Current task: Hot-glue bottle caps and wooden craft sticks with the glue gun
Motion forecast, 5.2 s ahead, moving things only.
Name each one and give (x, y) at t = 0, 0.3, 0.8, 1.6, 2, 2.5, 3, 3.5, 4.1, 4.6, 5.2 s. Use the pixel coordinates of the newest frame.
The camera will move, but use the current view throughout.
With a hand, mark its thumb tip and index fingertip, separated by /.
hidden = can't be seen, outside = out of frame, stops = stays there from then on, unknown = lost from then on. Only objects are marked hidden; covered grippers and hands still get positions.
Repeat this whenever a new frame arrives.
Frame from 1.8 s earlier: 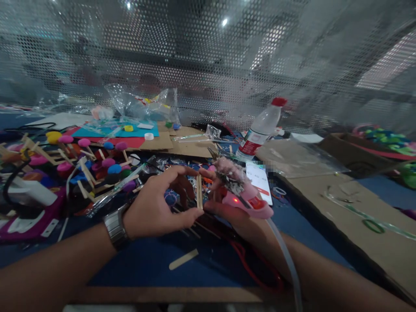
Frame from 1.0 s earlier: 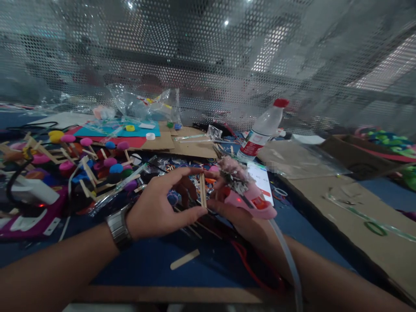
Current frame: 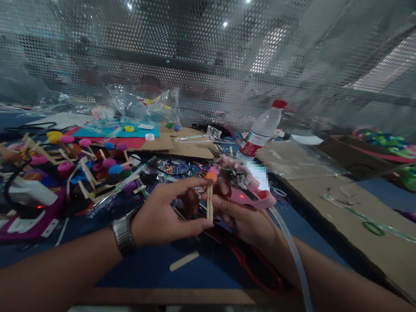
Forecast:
pink hot glue gun: (244, 185) (244, 184) (241, 183) (241, 169) (244, 170) (245, 184) (241, 188) stops
bundle of wooden craft sticks: (210, 202) (210, 201) (194, 185) (201, 193) (205, 213) (186, 170) (186, 171) (187, 173) stops
left hand: (212, 223)/(213, 184) (212, 221)/(214, 182) (202, 205)/(195, 171) (199, 210)/(201, 177) (202, 222)/(213, 204) (194, 185)/(183, 157) (198, 189)/(184, 157) (199, 193)/(185, 157) (198, 192)/(186, 158) (199, 194)/(186, 159) (198, 198)/(188, 160)
right hand: (210, 197)/(221, 194) (211, 194)/(221, 193) (211, 191)/(214, 192) (236, 168)/(223, 176) (259, 164)/(229, 184) (219, 194)/(217, 193) (215, 199)/(210, 195) (212, 199)/(215, 200) (209, 204)/(214, 195) (209, 206)/(217, 202) (210, 206)/(217, 193)

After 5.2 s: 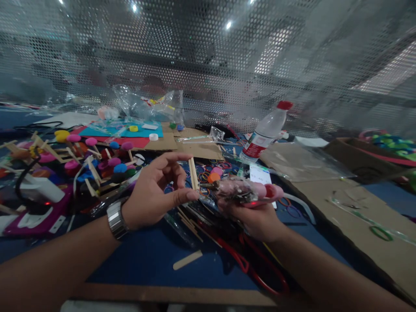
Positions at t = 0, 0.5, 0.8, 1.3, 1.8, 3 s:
bundle of wooden craft sticks: (193, 174) (194, 175) (195, 176) (195, 177) (196, 179) (198, 182)
right hand: (214, 206)/(221, 193) (217, 200)/(220, 191) (217, 198)/(217, 191) (216, 199)/(215, 196) (216, 198)/(216, 197) (217, 195)/(213, 189)

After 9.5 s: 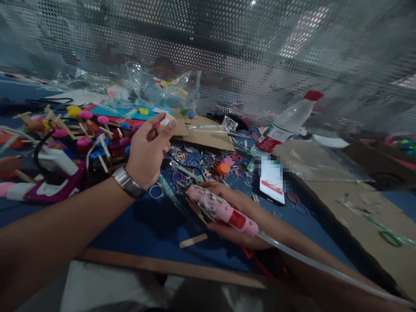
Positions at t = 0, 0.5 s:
pink hot glue gun: (221, 210) (209, 216)
right hand: (209, 227)/(197, 202) (205, 233)/(195, 214)

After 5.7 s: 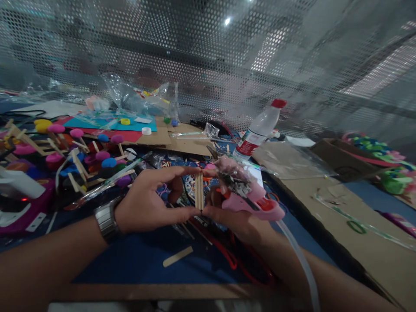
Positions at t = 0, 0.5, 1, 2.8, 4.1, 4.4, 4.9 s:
pink hot glue gun: hidden (247, 192) hidden (242, 191) hidden (239, 182) (242, 180)
left hand: (198, 209)/(202, 173) (198, 210)/(202, 174) (199, 212)/(201, 174) (194, 209)/(192, 184) (196, 209)/(195, 172) (194, 211)/(201, 178) (196, 209)/(203, 174)

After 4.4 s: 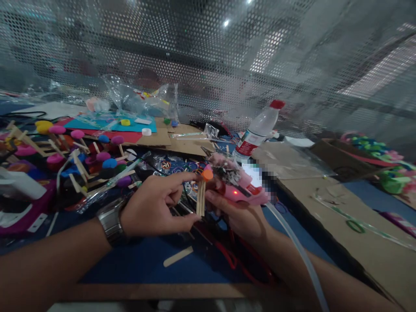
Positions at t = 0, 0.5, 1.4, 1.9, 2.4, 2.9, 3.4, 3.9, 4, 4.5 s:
pink hot glue gun: (239, 182) (242, 179) (239, 176) (244, 188) (241, 193) (241, 197) (243, 196) (241, 197) stops
left hand: (194, 211)/(201, 178) (196, 208)/(203, 174) (207, 239)/(212, 196) (204, 216)/(207, 188) (208, 217)/(217, 195) (211, 212)/(211, 207) stops
right hand: (202, 191)/(209, 194) (206, 187)/(213, 189) (206, 179)/(210, 185) (202, 196)/(210, 197) (197, 204)/(203, 200) (198, 207)/(198, 201) (198, 206)/(203, 205) (197, 210)/(204, 205) (198, 207)/(205, 207) (200, 204)/(208, 209)

